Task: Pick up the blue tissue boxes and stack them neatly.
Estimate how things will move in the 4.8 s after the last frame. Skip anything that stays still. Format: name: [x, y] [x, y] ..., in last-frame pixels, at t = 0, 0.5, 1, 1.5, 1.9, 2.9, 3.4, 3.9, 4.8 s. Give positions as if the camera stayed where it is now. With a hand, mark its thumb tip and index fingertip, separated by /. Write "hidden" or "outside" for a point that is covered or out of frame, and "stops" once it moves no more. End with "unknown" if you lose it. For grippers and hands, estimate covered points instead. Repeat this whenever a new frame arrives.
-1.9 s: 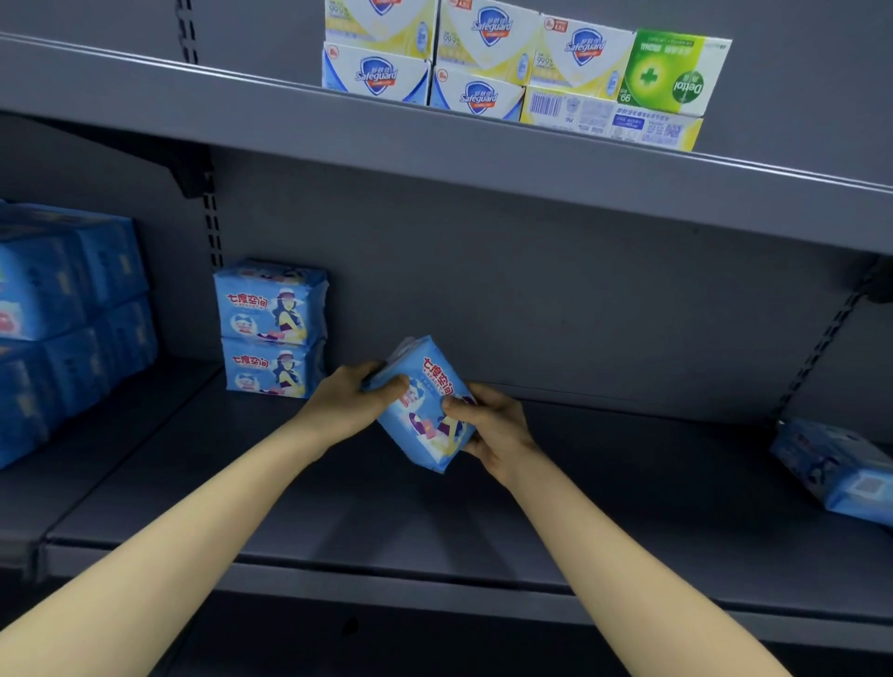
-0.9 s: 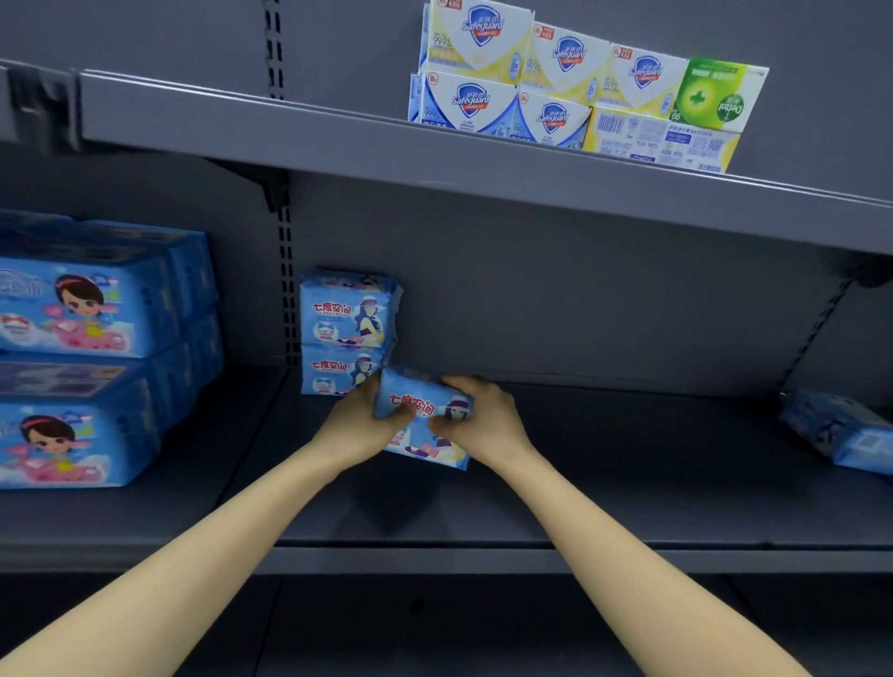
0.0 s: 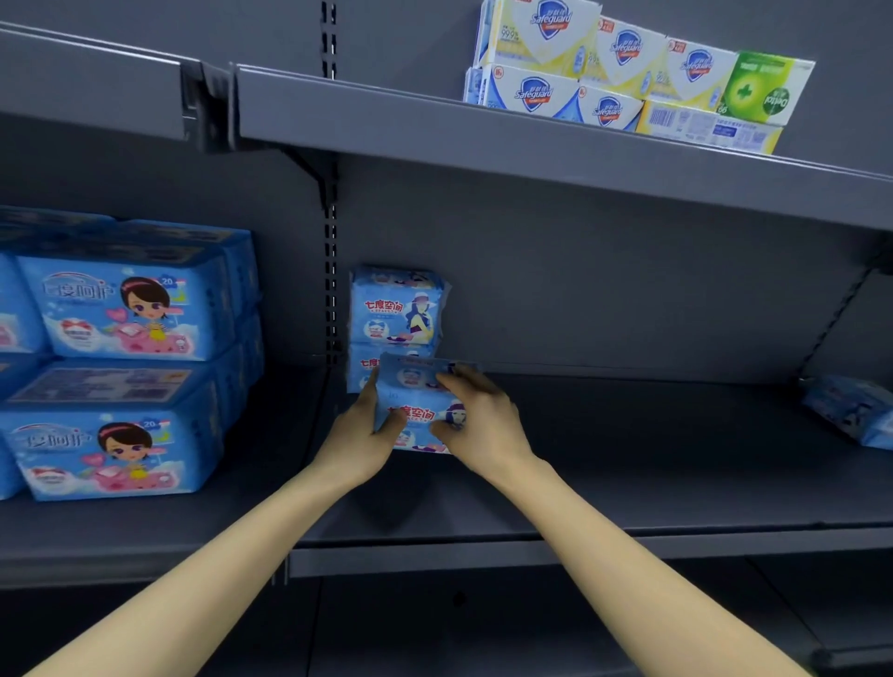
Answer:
small blue tissue pack: [423, 405] [410, 407] [402, 409] [397, 406] [395, 403] [383, 389] [388, 391] [386, 391] [401, 397]
left hand: [400, 404]/[383, 354] [392, 410]/[373, 362] [382, 406]/[368, 357] [376, 401]/[367, 356] [377, 408]/[365, 356] [369, 395]/[359, 349] [375, 398]/[359, 349] [376, 396]/[362, 349] [426, 406]/[430, 352]
right hand: [435, 417]/[434, 364] [423, 418]/[423, 365] [418, 417]/[413, 365] [410, 414]/[406, 366] [409, 412]/[405, 364] [399, 399]/[393, 356] [403, 399]/[398, 358] [403, 399]/[398, 357] [444, 400]/[452, 353]

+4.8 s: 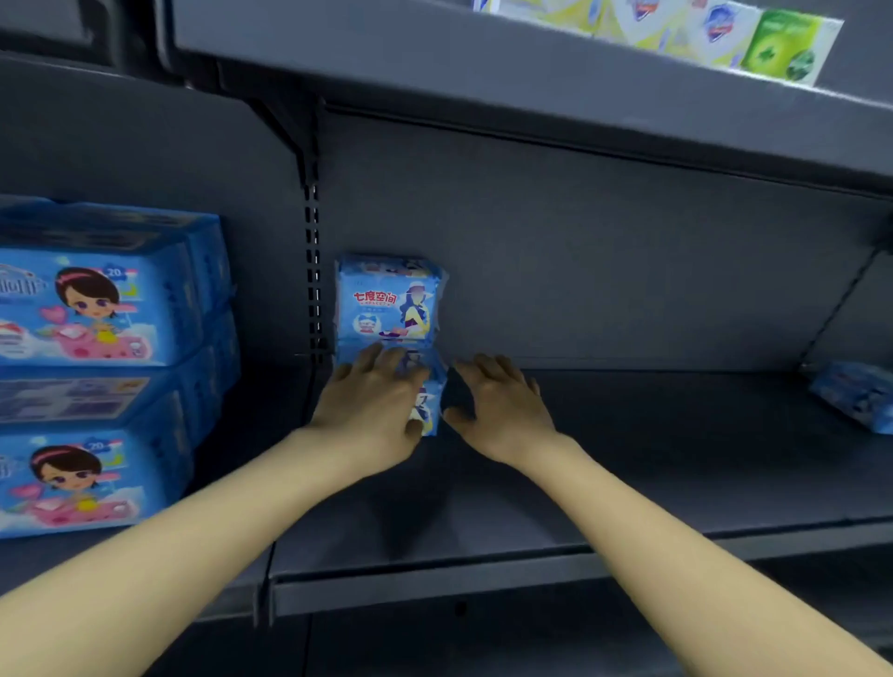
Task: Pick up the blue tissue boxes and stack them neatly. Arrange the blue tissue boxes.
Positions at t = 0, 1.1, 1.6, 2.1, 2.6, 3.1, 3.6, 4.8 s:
small blue tissue pack: [855, 395] [855, 395] [855, 395] [855, 395] [855, 395] [855, 395] [855, 395] [837, 399]
left hand: [427, 410]/[430, 349] [709, 519]/[705, 468] outside/[887, 522] outside outside outside outside outside/[877, 370]
right hand: [446, 402]/[452, 348] [729, 519]/[742, 467] outside outside outside outside outside [889, 395]/outside

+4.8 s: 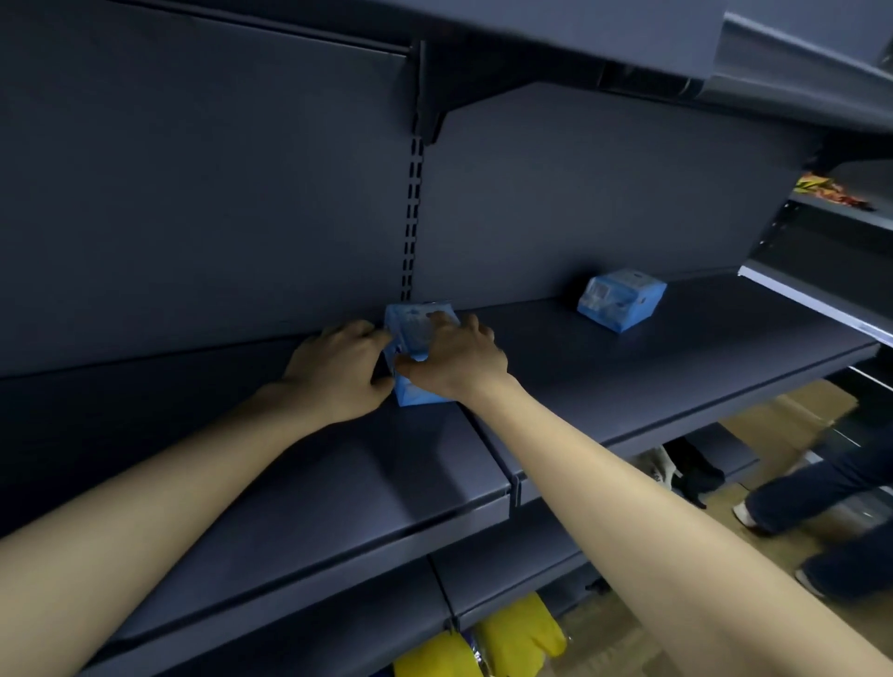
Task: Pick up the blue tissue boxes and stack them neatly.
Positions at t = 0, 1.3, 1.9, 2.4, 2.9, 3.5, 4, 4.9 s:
small blue tissue pack: [423, 352] [415, 348] [371, 365] [306, 392] [166, 432] outside outside outside
left hand: [397, 370]/[395, 320] [387, 384]/[382, 336] [337, 410]/[317, 299] [250, 439]/[238, 323] [87, 493]/[57, 375] outside outside unknown
right hand: [394, 357]/[435, 317] [404, 343]/[427, 316] [393, 315]/[385, 339] [327, 333]/[310, 381] [140, 376]/[145, 317] outside outside outside

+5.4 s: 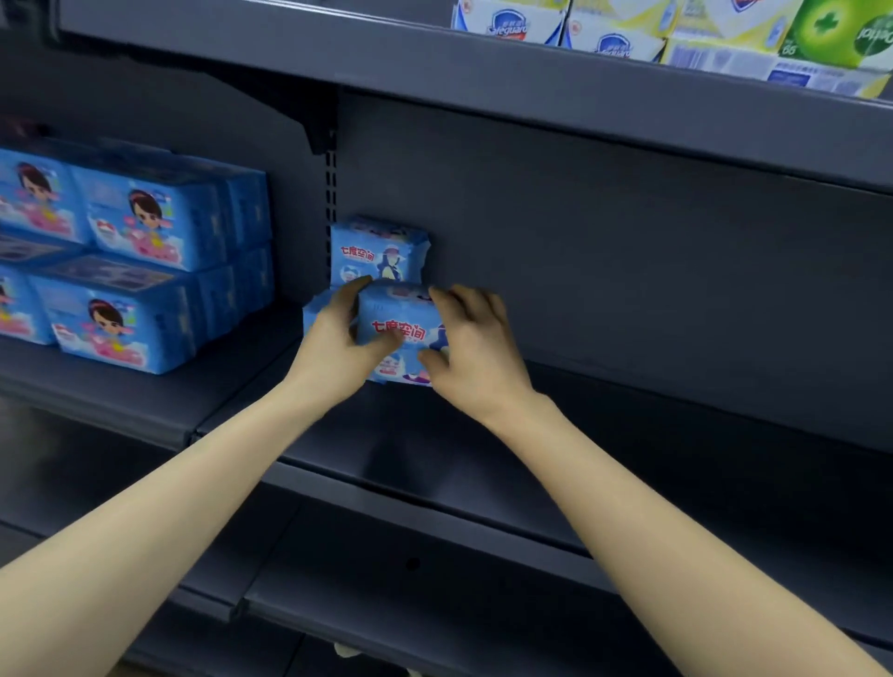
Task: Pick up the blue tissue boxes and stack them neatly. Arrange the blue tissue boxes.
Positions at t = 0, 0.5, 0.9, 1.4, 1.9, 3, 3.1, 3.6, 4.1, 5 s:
small blue tissue pack: [406, 332] [390, 287] [396, 287] [398, 289] [396, 292] [383, 299] [383, 299] [383, 299] hidden hidden
left hand: [407, 328]/[376, 276] [337, 277]/[319, 229] [332, 271]/[320, 228] [330, 268]/[321, 229] [330, 269]/[322, 229] [380, 337]/[397, 285] [407, 353]/[426, 301] [653, 431]/[678, 375] outside outside
right hand: [425, 343]/[433, 280] [363, 299]/[377, 243] [355, 290]/[368, 240] [355, 296]/[370, 249] [355, 293]/[368, 249] [407, 301]/[434, 256] [438, 318]/[465, 274] [685, 442]/[715, 402] outside outside

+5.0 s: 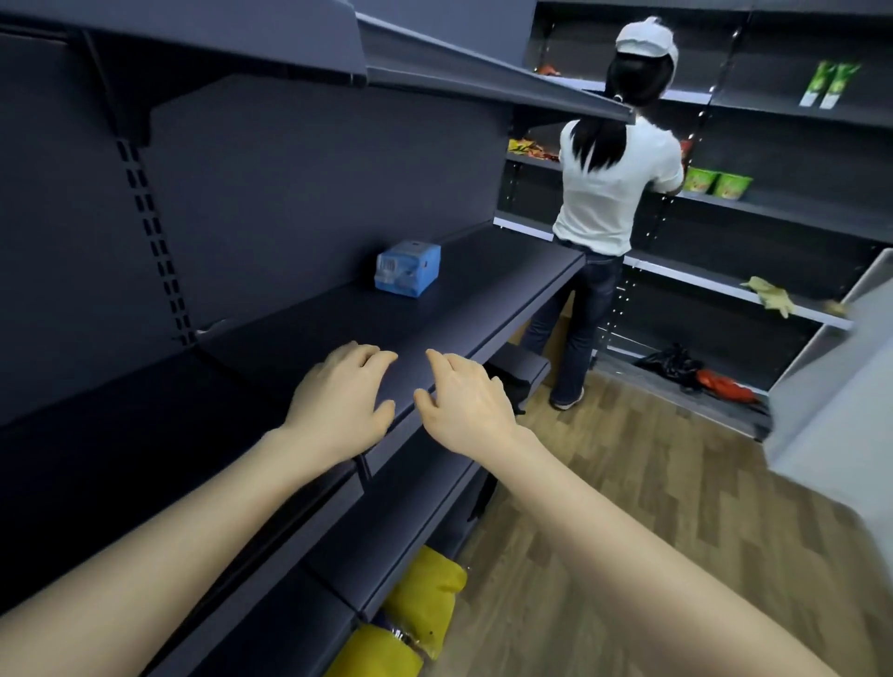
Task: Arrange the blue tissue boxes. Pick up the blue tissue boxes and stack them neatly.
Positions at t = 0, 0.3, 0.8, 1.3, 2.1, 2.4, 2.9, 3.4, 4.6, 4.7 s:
small blue tissue pack: [407, 268] [407, 268] [407, 268] [407, 268] [408, 269] [408, 269] [394, 269] [364, 272] outside outside
left hand: [392, 391]/[392, 343] [405, 342]/[404, 302] [427, 313]/[422, 276] [443, 291]/[431, 261] [425, 278]/[372, 243] [426, 278]/[376, 244] [409, 279]/[372, 243] [389, 270]/[336, 231] outside outside
right hand: [417, 382]/[429, 344] [425, 337]/[435, 307] [442, 307]/[447, 287] [456, 285]/[455, 267] [426, 276]/[428, 242] [422, 278]/[426, 244] [422, 280]/[412, 245] [368, 305]/[378, 238] outside outside

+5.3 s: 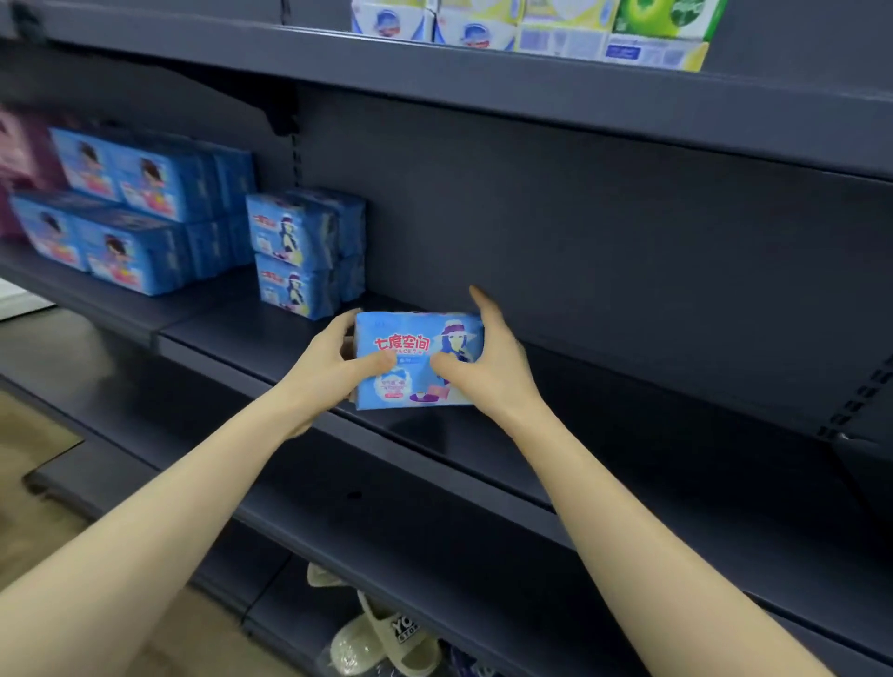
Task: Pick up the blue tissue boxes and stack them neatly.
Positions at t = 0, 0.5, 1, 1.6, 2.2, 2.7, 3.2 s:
small blue tissue pack: [419, 360] [297, 320] [266, 296] [241, 291] [235, 282] [230, 282] [241, 290]
left hand: [393, 353]/[379, 317] [272, 300]/[283, 292] [244, 277]/[253, 276] [226, 275]/[235, 271] [219, 276]/[238, 251] [220, 287]/[227, 241] [235, 290]/[252, 256]
right hand: [434, 353]/[467, 284] [306, 311]/[326, 269] [272, 286]/[293, 254] [246, 286]/[272, 262] [246, 295]/[275, 271] stops

